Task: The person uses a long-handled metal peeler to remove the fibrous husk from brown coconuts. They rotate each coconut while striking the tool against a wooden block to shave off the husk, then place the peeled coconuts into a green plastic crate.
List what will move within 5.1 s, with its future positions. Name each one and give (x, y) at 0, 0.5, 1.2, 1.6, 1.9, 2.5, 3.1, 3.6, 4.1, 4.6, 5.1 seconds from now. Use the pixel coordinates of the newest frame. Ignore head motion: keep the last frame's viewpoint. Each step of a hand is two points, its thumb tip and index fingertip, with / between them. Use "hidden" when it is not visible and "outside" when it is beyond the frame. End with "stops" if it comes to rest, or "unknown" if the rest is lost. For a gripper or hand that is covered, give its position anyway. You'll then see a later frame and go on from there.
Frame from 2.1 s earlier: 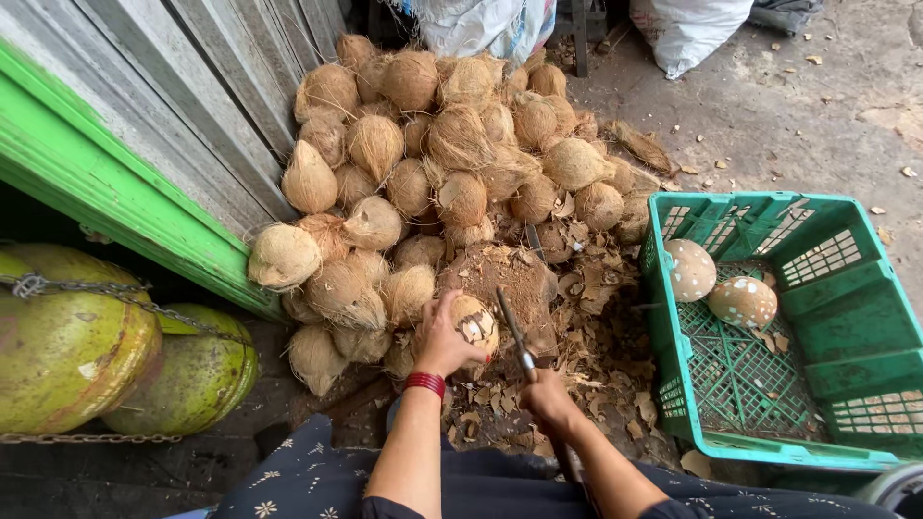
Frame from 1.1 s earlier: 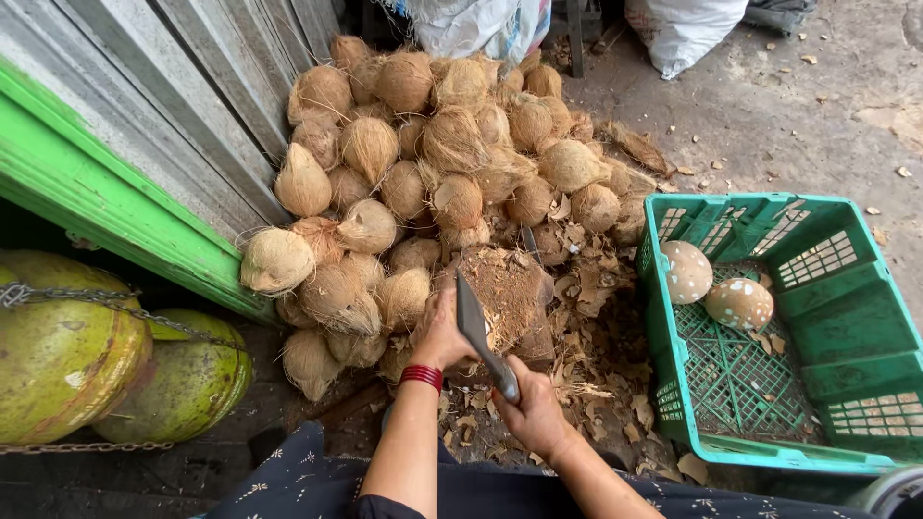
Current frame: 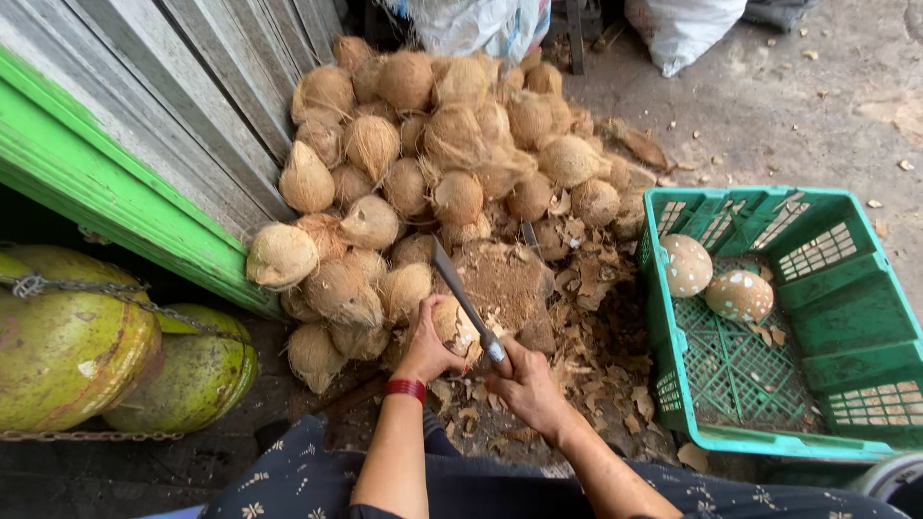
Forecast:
partly shelled coconut: (451, 326) (459, 332) (462, 334) (460, 335) (464, 345) (470, 348) (468, 340) (462, 348) (471, 341) (470, 333) (469, 331)
long-handled metal peeling blade: (487, 339) (497, 341) (498, 364) (508, 345) (512, 373) (505, 357) (517, 362) (516, 380) (518, 366) (552, 337) (530, 350)
left hand: (467, 366)/(444, 300) (476, 360)/(440, 301) (485, 359)/(455, 306) (494, 349)/(443, 312) (490, 370)/(454, 313) (500, 367)/(461, 310) (484, 371)/(463, 319) (483, 379)/(461, 329) (495, 373)/(453, 315) (490, 360)/(463, 302) (489, 360)/(463, 305)
right hand: (497, 384)/(505, 381) (503, 395)/(506, 385) (518, 399)/(511, 390) (513, 390)/(516, 386) (509, 415)/(518, 403) (509, 403)/(518, 395) (512, 409)/(515, 400) (517, 412)/(520, 409) (519, 408)/(528, 402) (537, 382)/(549, 378) (520, 394)/(524, 388)

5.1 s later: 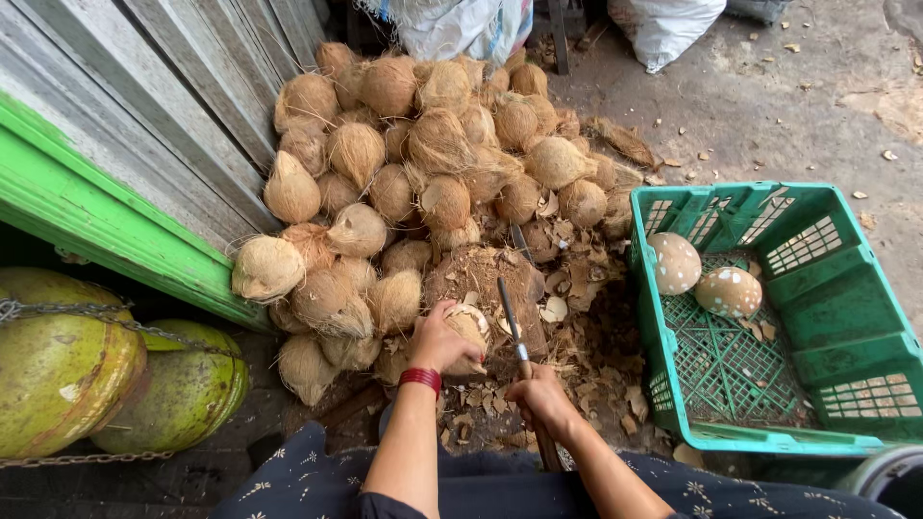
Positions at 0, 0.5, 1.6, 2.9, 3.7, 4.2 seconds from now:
long-handled metal peeling blade: (521, 352) (510, 364) (502, 354) (511, 370) (505, 363) (509, 359)
right hand: (512, 396)/(515, 390) (499, 406)/(506, 395) (504, 401)/(512, 393) (503, 416)/(504, 406) (503, 402)/(506, 393) (506, 405)/(510, 395)

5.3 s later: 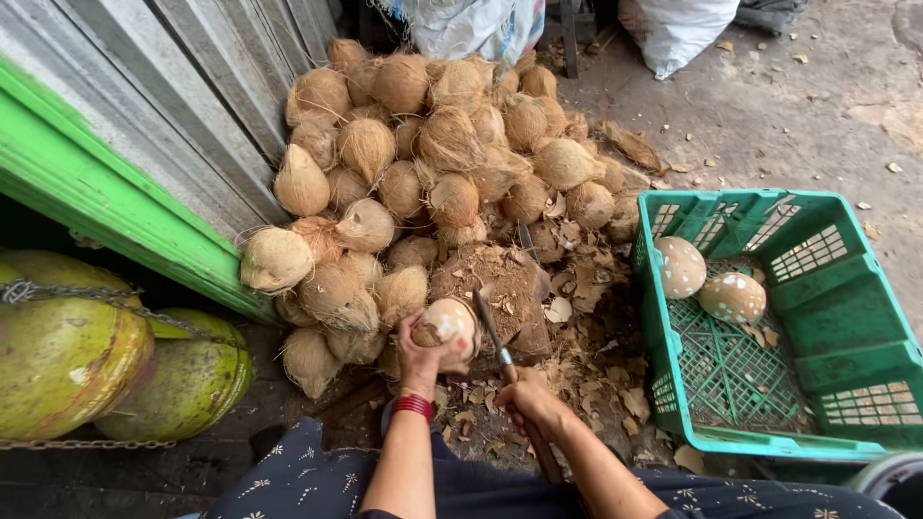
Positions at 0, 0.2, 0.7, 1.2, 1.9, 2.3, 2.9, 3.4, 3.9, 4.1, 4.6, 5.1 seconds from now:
partly shelled coconut: (447, 330) (456, 323) (467, 337) (471, 337) (471, 334) (468, 339) (462, 332) (462, 335) (461, 333) (463, 328) (459, 329) (458, 338)
long-handled metal peeling blade: (503, 356) (508, 362) (509, 366) (513, 358) (528, 367) (517, 362) (510, 343) (503, 348) (511, 355) (514, 342) (507, 333) (504, 380)
left hand: (466, 344)/(425, 311) (485, 341)/(431, 315) (482, 369)/(456, 311) (491, 367)/(455, 316) (488, 365)/(468, 307) (486, 362)/(458, 307) (480, 370)/(449, 304) (484, 373)/(448, 312) (487, 362)/(443, 299) (491, 357)/(437, 295) (486, 363)/(432, 305) (485, 372)/(443, 308)
right hand: (499, 399)/(506, 394) (506, 404)/(511, 394) (513, 396)/(516, 382) (510, 391)/(510, 382) (520, 407)/(520, 401) (509, 392)/(514, 386) (507, 384)/(511, 380) (505, 394)/(511, 386) (508, 390)/(510, 386) (506, 379)/(509, 376) (503, 380)/(509, 381) (499, 417)/(505, 408)

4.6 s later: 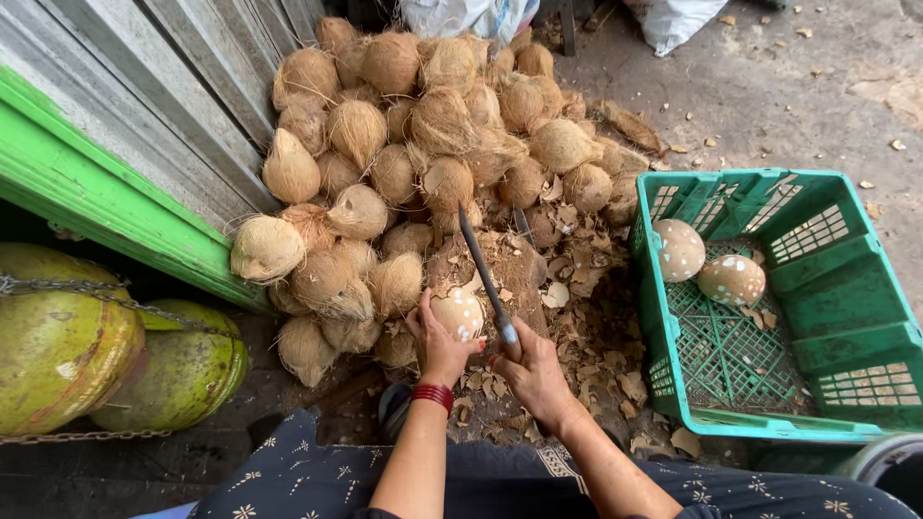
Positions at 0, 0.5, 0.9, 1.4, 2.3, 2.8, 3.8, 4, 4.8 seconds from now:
long-handled metal peeling blade: (502, 319) (500, 365) (523, 331) (507, 325) (505, 357) (510, 333) (501, 331) (503, 337) (482, 347)
left hand: (482, 349)/(427, 292) (480, 357)/(438, 294) (484, 360)/(450, 301) (465, 368)/(435, 299) (470, 341)/(422, 302) (473, 337)/(423, 303) (462, 345)/(419, 298) (466, 341)/(418, 303) (479, 346)/(441, 290)
right hand: (499, 366)/(505, 367) (495, 402)/(501, 394) (501, 374)/(517, 371) (503, 375)/(510, 371) (491, 375)/(502, 372) (493, 369)/(504, 367) (496, 377)/(504, 372) (485, 379)/(491, 372) (496, 381)/(497, 372)

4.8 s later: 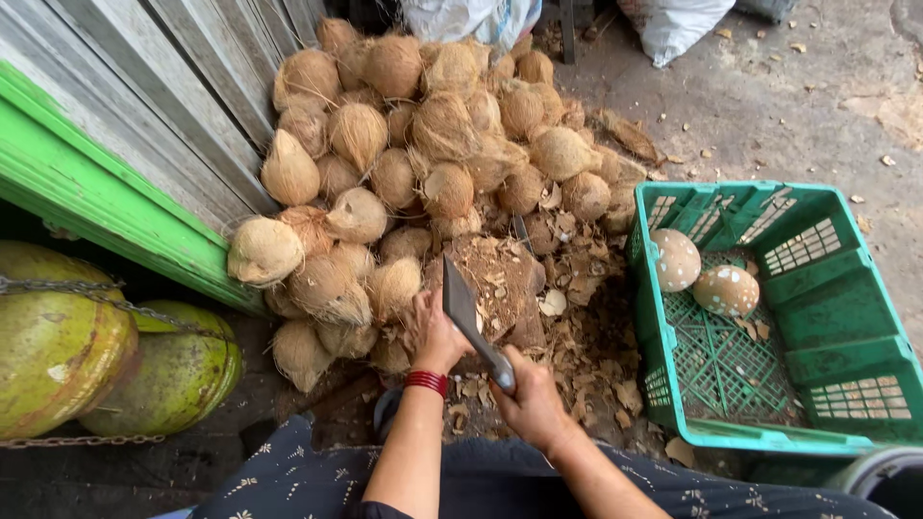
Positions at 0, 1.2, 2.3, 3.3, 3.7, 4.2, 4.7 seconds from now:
partly shelled coconut: (444, 320) (447, 327) (467, 331) (468, 330) (472, 321) (470, 324) (450, 340)
long-handled metal peeling blade: (487, 353) (486, 357) (522, 352) (546, 344) (537, 357) (527, 326) (520, 364)
left hand: (483, 352)/(446, 295) (481, 348)/(440, 297) (471, 352)/(461, 286) (470, 361)/(460, 302) (468, 351)/(471, 291) (492, 349)/(446, 301) (471, 363)/(432, 304)
right hand: (500, 388)/(502, 379) (504, 384)/(502, 377) (513, 381)/(517, 374) (529, 382)/(538, 381) (519, 396)/(526, 389) (519, 374)/(527, 371) (511, 399)/(516, 395)

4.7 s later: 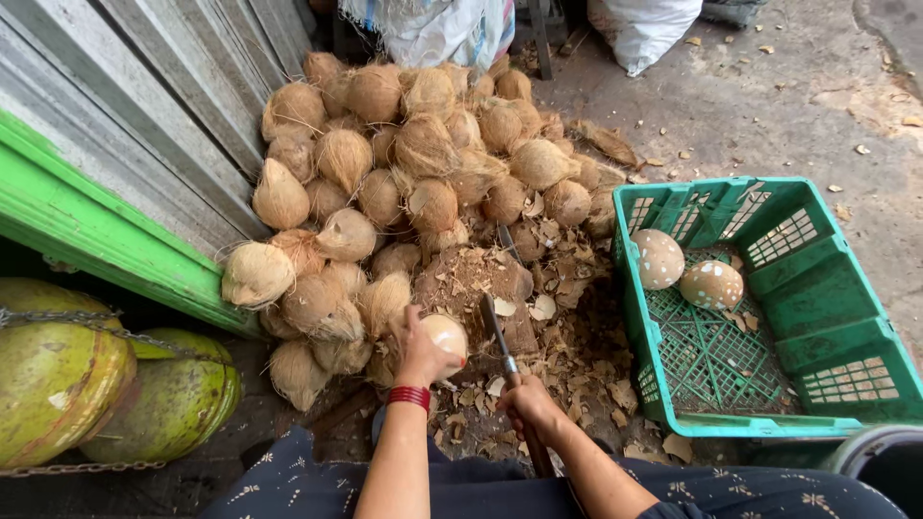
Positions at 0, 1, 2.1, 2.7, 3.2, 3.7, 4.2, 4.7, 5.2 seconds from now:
partly shelled coconut: (440, 343) (449, 330) (456, 332) (450, 322) (453, 326) (462, 331) (450, 321) (449, 328) (446, 330)
long-handled metal peeling blade: (509, 363) (504, 360) (518, 362) (505, 355) (492, 356) (506, 339) (505, 330) (508, 335) (499, 362)
left hand: (462, 365)/(421, 309) (470, 363)/(440, 302) (476, 360)/(451, 304) (470, 351)/(440, 290) (478, 354)/(455, 298) (474, 363)/(460, 306) (472, 349)/(438, 297) (473, 343)/(432, 297) (467, 353)/(437, 301)
right hand: (502, 398)/(507, 394) (501, 396)/(504, 389) (513, 400)/(515, 392) (500, 388)/(504, 379) (500, 389)/(501, 383) (498, 378)/(500, 367) (500, 372)/(506, 369) (502, 375)/(509, 372) (491, 397)/(498, 390)

